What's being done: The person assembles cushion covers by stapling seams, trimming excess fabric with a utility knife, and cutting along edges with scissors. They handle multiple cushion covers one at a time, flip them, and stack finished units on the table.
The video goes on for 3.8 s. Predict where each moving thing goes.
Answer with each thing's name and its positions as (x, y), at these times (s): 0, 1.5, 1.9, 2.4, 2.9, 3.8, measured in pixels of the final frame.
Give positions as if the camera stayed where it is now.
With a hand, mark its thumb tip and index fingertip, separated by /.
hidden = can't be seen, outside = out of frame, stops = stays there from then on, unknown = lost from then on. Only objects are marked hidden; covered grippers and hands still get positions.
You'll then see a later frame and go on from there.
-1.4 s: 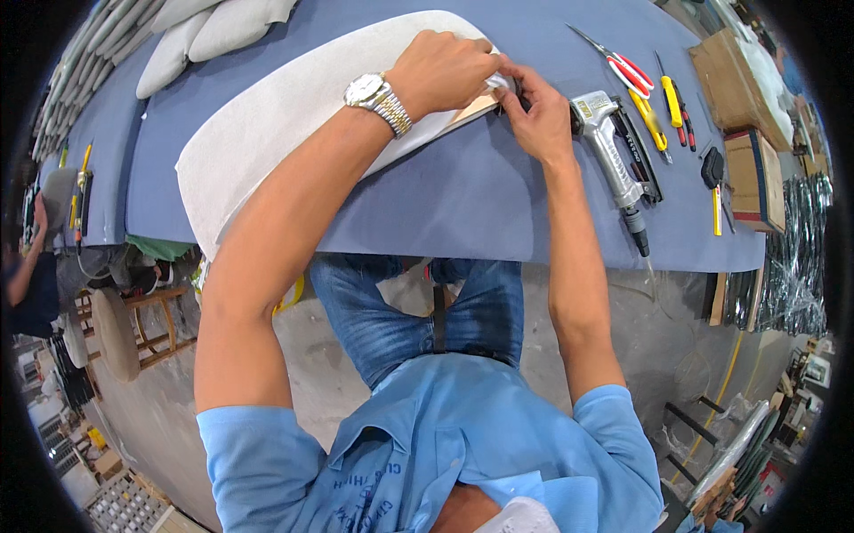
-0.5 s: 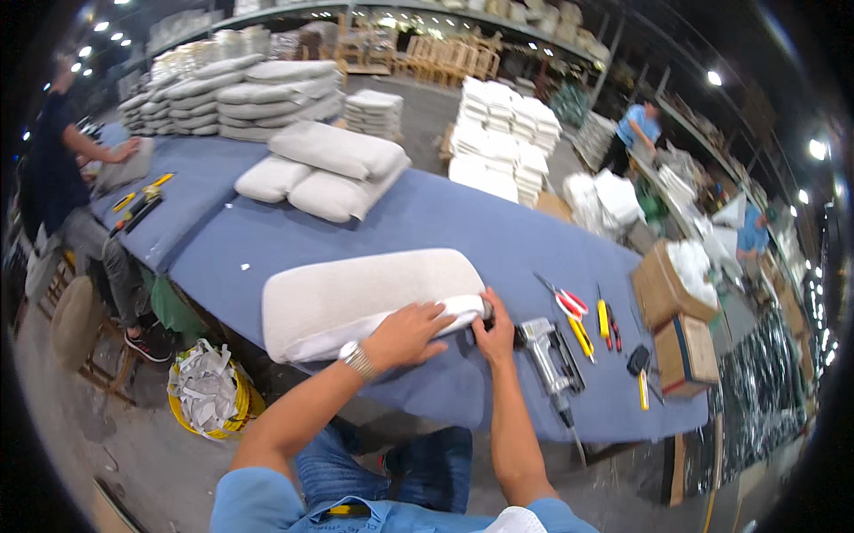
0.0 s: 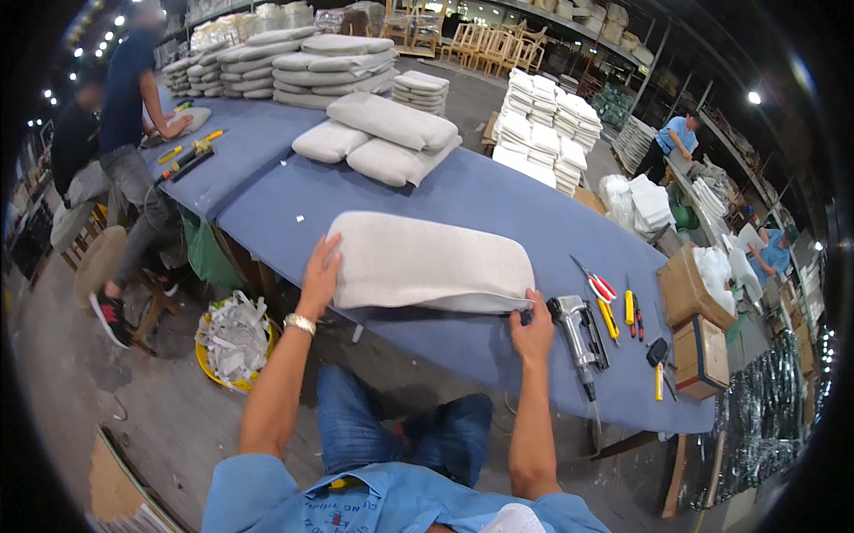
light grey fabric-covered cushion: (430, 263) (440, 262) (435, 264) (434, 269) (425, 263) (445, 219)
left hand: (338, 258)/(339, 238) (368, 297)/(367, 267) (357, 296)/(359, 280) (350, 291)/(347, 269) (351, 290)/(346, 266) (335, 216)/(327, 216)
right hand: (514, 311)/(528, 287) (366, 267)/(370, 261) (487, 425)/(425, 410) (530, 440)/(465, 421) (387, 302)/(384, 272) (345, 215)/(347, 203)

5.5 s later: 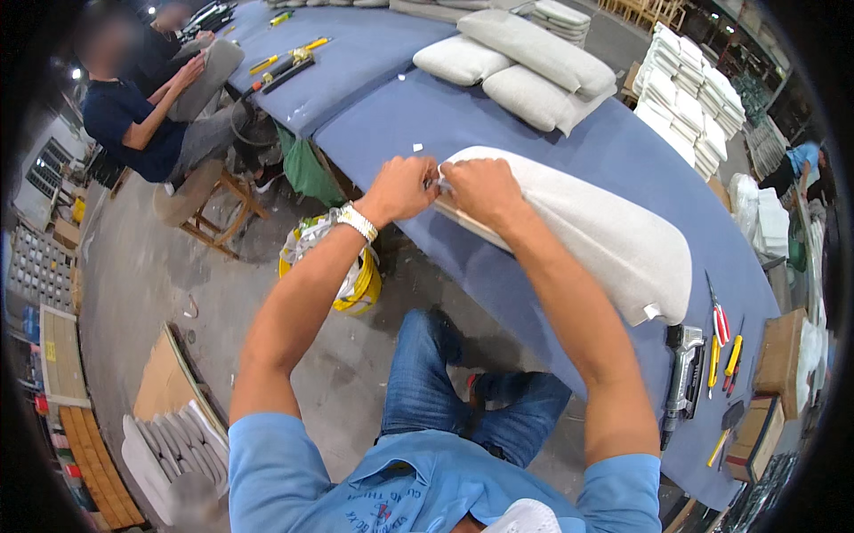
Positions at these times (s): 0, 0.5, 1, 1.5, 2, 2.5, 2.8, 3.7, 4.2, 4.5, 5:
light grey fabric-covered cushion: (574, 229) (552, 247) (550, 244) (634, 268) (564, 243) (537, 238) (561, 250) (556, 257) (538, 260) (549, 251) (580, 256)
left hand: (434, 190)/(429, 179) (447, 260)/(454, 242) (457, 167)/(445, 161) (550, 104)/(550, 86) (483, 170)/(521, 188) (493, 199)/(503, 187) (566, 251)/(554, 180) (630, 226)/(593, 163) (628, 168)/(604, 129) (624, 161)/(592, 116) (561, 295)/(598, 222)
right hand: (448, 192)/(450, 180) (494, 313)/(489, 302) (643, 274)/(635, 276) (590, 449)/(697, 425) (423, 330)/(459, 272) (496, 240)/(537, 198) (639, 211)/(636, 186) (631, 157)/(634, 142) (610, 201)/(613, 184) (592, 251)/(596, 232) (596, 290)/(616, 266)

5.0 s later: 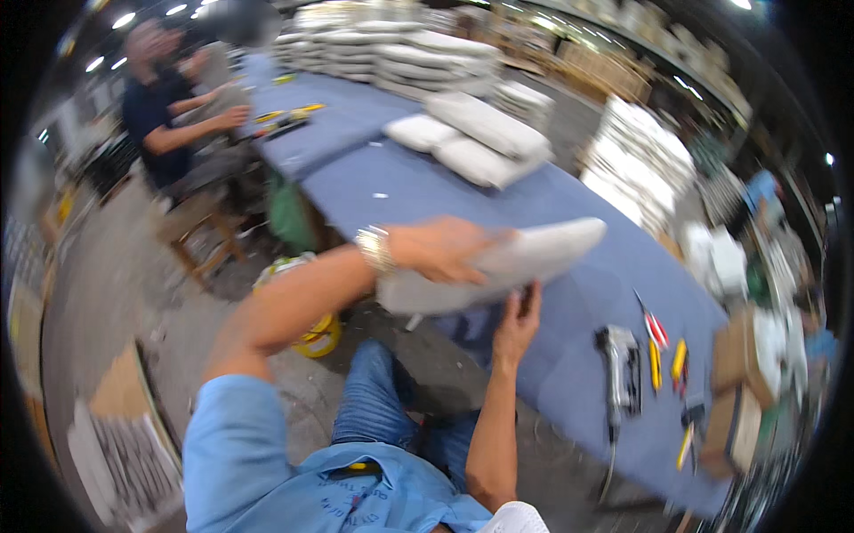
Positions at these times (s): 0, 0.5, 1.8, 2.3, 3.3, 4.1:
light grey fabric-covered cushion: (494, 264) (470, 261) (483, 252) (475, 247) (456, 282) (481, 280)
left hand: (474, 285)/(501, 230) (390, 257)/(429, 221) (499, 253)/(480, 213) (410, 198)/(399, 186) (380, 199)/(376, 196) (427, 175)/(418, 187)
right hand: (514, 296)/(534, 280) (549, 294)/(548, 241) (571, 225)/(561, 235) (577, 224)/(565, 233) (570, 262)/(556, 267) (561, 337)/(547, 351)

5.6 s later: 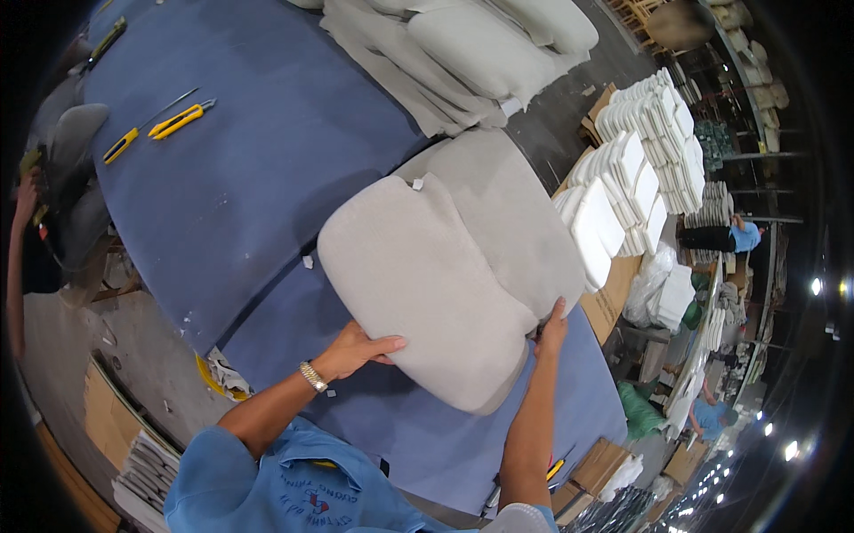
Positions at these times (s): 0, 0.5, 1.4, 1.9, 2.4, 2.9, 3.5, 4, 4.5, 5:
light grey fabric-covered cushion: (544, 20) (544, 20) (532, 12) outside (480, 339) (398, 393) outside (531, 519) outside outside
left hand: (401, 341)/(394, 316) (381, 328)/(368, 324) (235, 178)/(232, 180) (244, 174)/(240, 176) (295, 191)/(323, 197) (352, 351)/(379, 357) (522, 529)/(560, 505) (590, 482)/(609, 465) outside/(564, 529) outside
right hand: (562, 297)/(548, 307) (535, 327)/(530, 327) (560, 46)/(577, 64) (541, 64)/(540, 83) (544, 447)/(533, 458) (371, 445)/(367, 453) outside outside (590, 492)/(592, 464) outside/(541, 499)

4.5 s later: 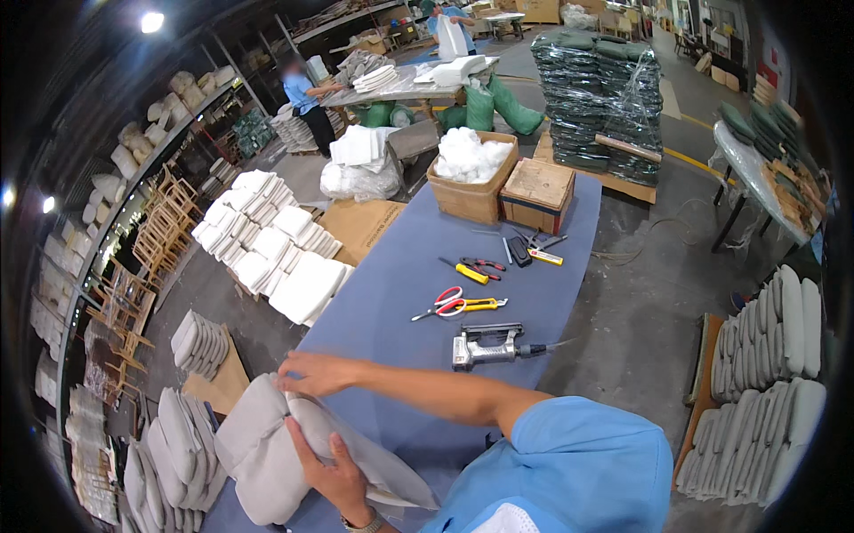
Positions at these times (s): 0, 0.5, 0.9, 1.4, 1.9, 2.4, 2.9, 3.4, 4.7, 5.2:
light grey fabric-covered cushion: (358, 456) (375, 474) (357, 525) outside outside outside outside outside outside (370, 512)
left hand: (333, 437)/(291, 419) outside/(379, 510) unknown
right hand: (281, 387)/(285, 377) (314, 470)/(296, 435) (325, 496)/(291, 466) (301, 528)/(270, 495) outside (376, 517)/(332, 485) outside/(303, 503) (360, 511)/(325, 477) (321, 490)/(297, 463) (345, 448)/(317, 426)

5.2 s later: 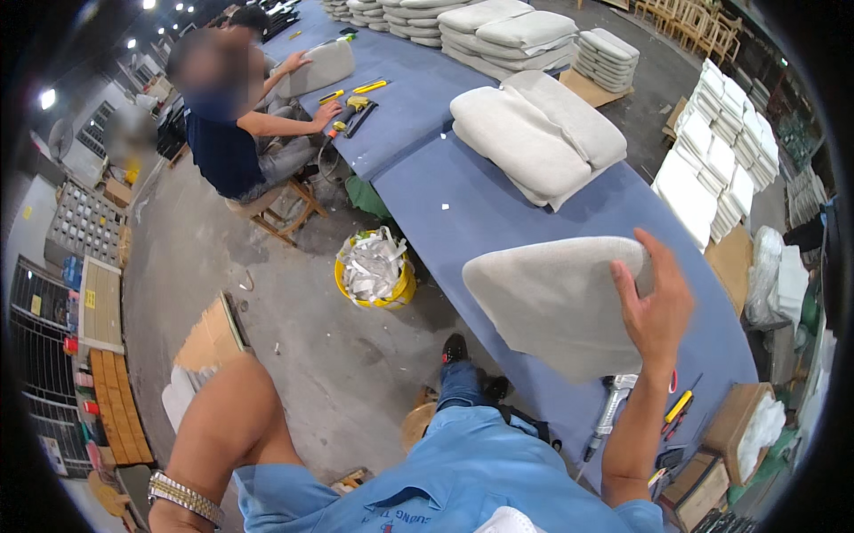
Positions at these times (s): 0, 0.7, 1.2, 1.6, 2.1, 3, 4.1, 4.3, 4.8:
light grey fabric-covered cushion: (560, 301) (591, 336) (594, 332) (579, 292) (613, 288) (635, 281) (668, 324) (624, 336) (580, 334)
left hand: outside outside/(530, 502) (525, 335)/(519, 298) (519, 298)/(505, 241) (662, 233)/(633, 200) (696, 213)/(671, 198) (668, 307)/(679, 284) (668, 283)/(668, 265) (626, 266)/(626, 265)
right hand: (617, 267)/(644, 238) (666, 304)/(661, 307) (686, 316)/(674, 321) (685, 307)/(667, 313) (667, 170)/(647, 177) (702, 170)/(679, 181) (747, 238)/(717, 244) (716, 219)/(685, 227) (622, 287)/(638, 257)

